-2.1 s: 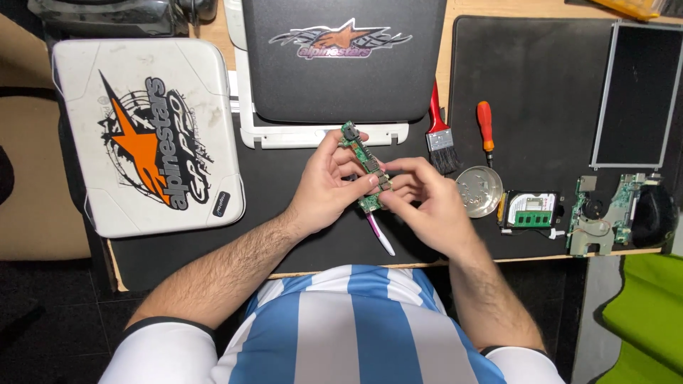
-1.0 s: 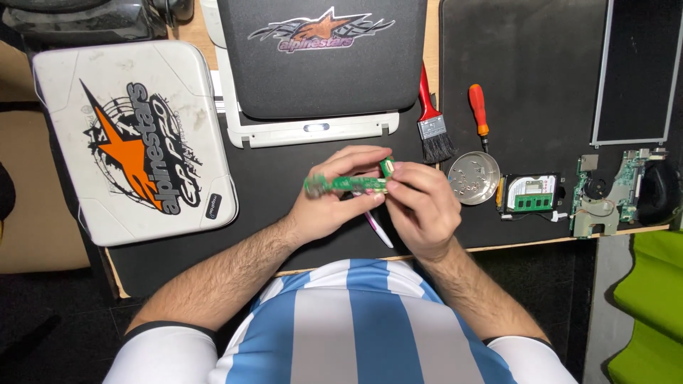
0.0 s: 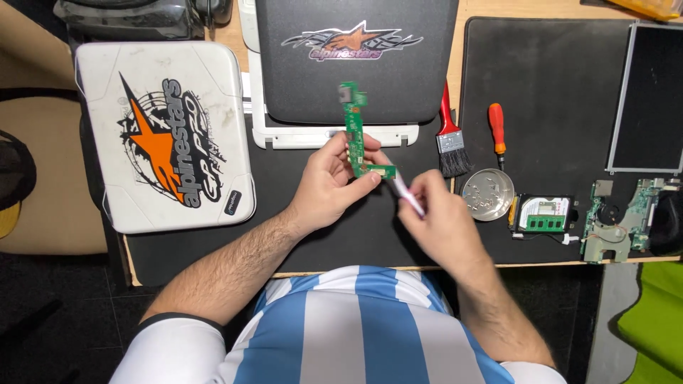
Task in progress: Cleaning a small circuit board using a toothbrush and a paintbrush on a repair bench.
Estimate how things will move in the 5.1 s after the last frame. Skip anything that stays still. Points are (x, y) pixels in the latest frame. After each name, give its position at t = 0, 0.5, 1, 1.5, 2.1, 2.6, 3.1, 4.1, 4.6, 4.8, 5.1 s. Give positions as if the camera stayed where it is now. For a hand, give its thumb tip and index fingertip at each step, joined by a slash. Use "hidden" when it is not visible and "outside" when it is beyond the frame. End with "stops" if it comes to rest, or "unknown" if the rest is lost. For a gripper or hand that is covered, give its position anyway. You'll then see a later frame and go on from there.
long green L-shaped circuit board: (356, 137) (394, 154) (418, 135) (409, 127) (412, 135) (398, 118) (402, 125) (391, 115) (403, 125) stops
pink and white toothbrush: (407, 195) (422, 184) (425, 188) (404, 184) (400, 183) (398, 183) (396, 180) stops
left hand: (383, 177)/(378, 143) (390, 187)/(395, 136) (380, 172)/(381, 151) (376, 159)/(375, 141) (380, 165)/(380, 150) (374, 160)/(371, 151) (375, 162)/(372, 153) (371, 160)/(368, 151) (374, 164)/(372, 154) (378, 169)/(376, 159) (374, 166)/(370, 155)
right hand: (403, 203)/(413, 192) (395, 192)/(414, 172) (416, 187)/(415, 175) (409, 191)/(408, 180) (406, 186)/(403, 178) (403, 187)/(401, 180) (400, 183)/(398, 176) stops

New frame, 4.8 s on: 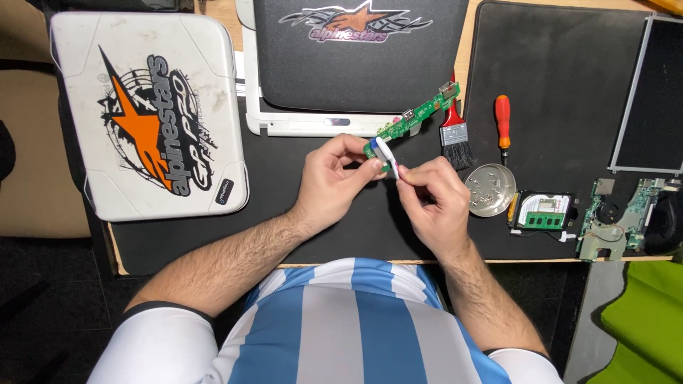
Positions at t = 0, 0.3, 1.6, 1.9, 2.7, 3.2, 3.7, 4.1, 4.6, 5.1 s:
long green L-shaped circuit board: (410, 123) (409, 120) (415, 119) (416, 124) (414, 126) (414, 123) (408, 120) (411, 118) (426, 126) (412, 123)
pink and white toothbrush: (397, 174) (396, 174) (394, 198) stops
red-handled paintbrush: (452, 124) (452, 124) (525, 159) (460, 167) (495, 184) (485, 181) (485, 181) (487, 183) (466, 176) (464, 177)
right hand: (399, 176)/(398, 169) (398, 177)/(397, 171) (484, 164)/(493, 154) (432, 166)/(434, 161) (452, 176)/(452, 173) (450, 178)/(447, 176) (445, 176)/(446, 173) (446, 176)/(447, 172) (440, 171)/(443, 169) (436, 173)/(435, 173)

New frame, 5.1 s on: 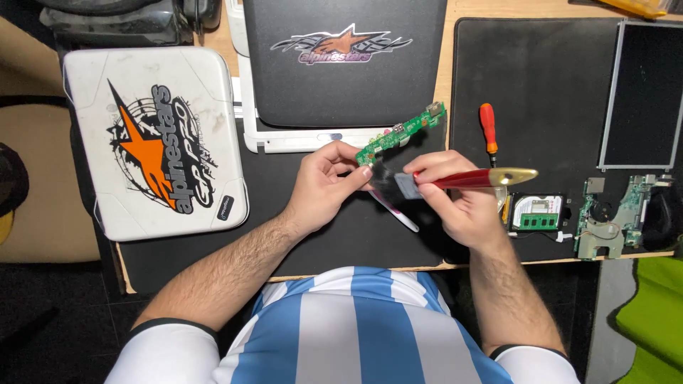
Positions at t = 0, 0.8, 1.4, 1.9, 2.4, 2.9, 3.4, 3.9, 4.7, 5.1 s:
long green L-shaped circuit board: (399, 133) (392, 120) (407, 133) (424, 180) (347, 185) (140, 196) (113, 192) (111, 188) (111, 187) (117, 184)
red-handled paintbrush: (450, 181) (482, 169) (436, 139) stops
left hand: (370, 170)/(370, 159) (363, 161)/(363, 153) (370, 172)/(366, 159) (389, 195)/(394, 179) (330, 201)/(318, 197) (149, 213)/(126, 219) (125, 206)/(81, 209) (123, 214)/(89, 212) (122, 209)/(96, 204) (118, 214)/(90, 206)
right hand: (423, 179)/(422, 179) (451, 170)/(462, 146) (444, 143)/(466, 98) (439, 158)/(453, 130) (349, 174)/(354, 143) (277, 199)/(272, 161) (283, 201)/(279, 186) (284, 201)/(280, 189) (281, 202)/(277, 195) (276, 204)/(271, 197)

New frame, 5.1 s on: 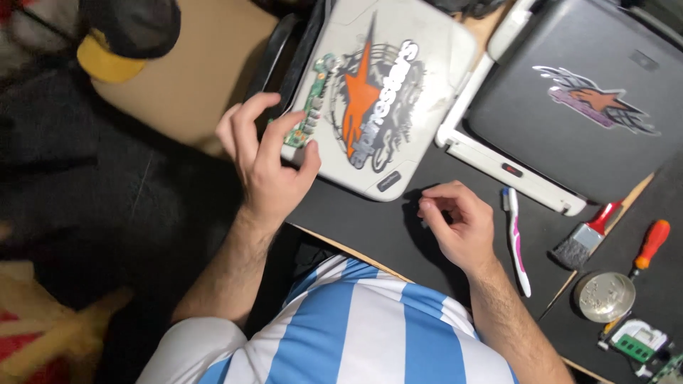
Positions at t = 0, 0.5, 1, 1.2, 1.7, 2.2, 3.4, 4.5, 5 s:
pink and white toothbrush: (515, 241) (515, 241) (515, 241) (515, 241) (515, 241) (515, 241) (519, 231) (525, 221) (520, 222)
green RAM module: (633, 348) (633, 348) (633, 348) (633, 348) (621, 340) (613, 347) (504, 173) (505, 187) (506, 184)
left hand: (316, 137)/(305, 118) (485, 251)/(499, 264) (565, 333)/(559, 316) (552, 334)/(547, 303) (548, 324)/(534, 299) (565, 326)/(549, 305) (522, 178)/(525, 164) (522, 192)/(526, 173) (523, 190)/(527, 170)
right hand: (426, 201)/(426, 192) (463, 262)/(460, 268) (588, 352)/(580, 343) (610, 361)/(616, 357) (640, 366)/(671, 356) (647, 372)/(654, 371) (520, 239)/(527, 227) (526, 227)/(534, 218) (522, 228)/(528, 221)

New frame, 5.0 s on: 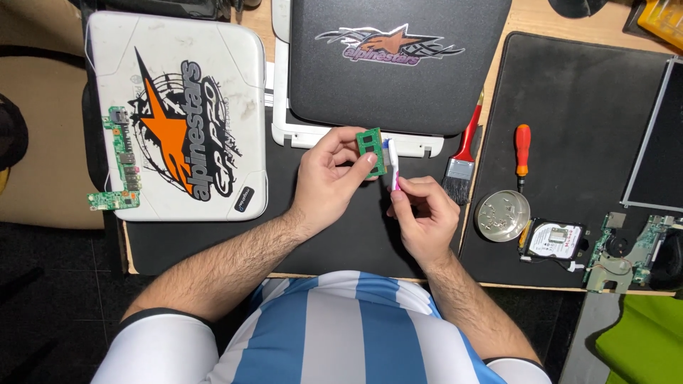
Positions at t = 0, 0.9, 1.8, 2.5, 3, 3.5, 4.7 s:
green RAM module: (370, 153) (372, 157) (373, 151) (379, 164) (374, 155) stops

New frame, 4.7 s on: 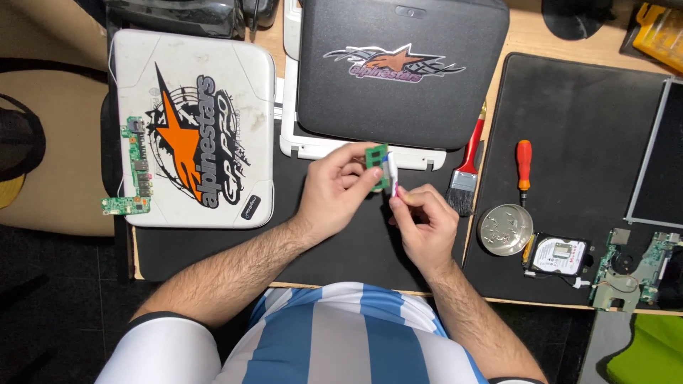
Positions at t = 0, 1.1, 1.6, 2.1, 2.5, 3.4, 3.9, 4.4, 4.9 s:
pink and white toothbrush: (394, 191) (393, 198) (395, 190) (398, 190) (403, 187) (409, 191) (422, 196) (412, 193) (401, 195)
green RAM module: (378, 167) (364, 154) (373, 163) (379, 173) (381, 172) (387, 170) (408, 190) (386, 172) (383, 172)
left hand: (378, 171)/(379, 148) (370, 161)/(369, 136) (375, 166)/(375, 143) (380, 174)/(383, 152) (381, 174)/(385, 153) (382, 176)/(392, 165) (386, 182)/(409, 178) (384, 182)/(388, 154) (382, 177)/(385, 152)
right hand: (395, 195)/(397, 196) (393, 201)/(394, 203) (398, 196)/(400, 194) (400, 196)/(400, 193) (402, 195)/(404, 190) (412, 195)/(413, 190) (408, 204)/(428, 192) (407, 203)/(419, 191) (399, 203)/(409, 193)

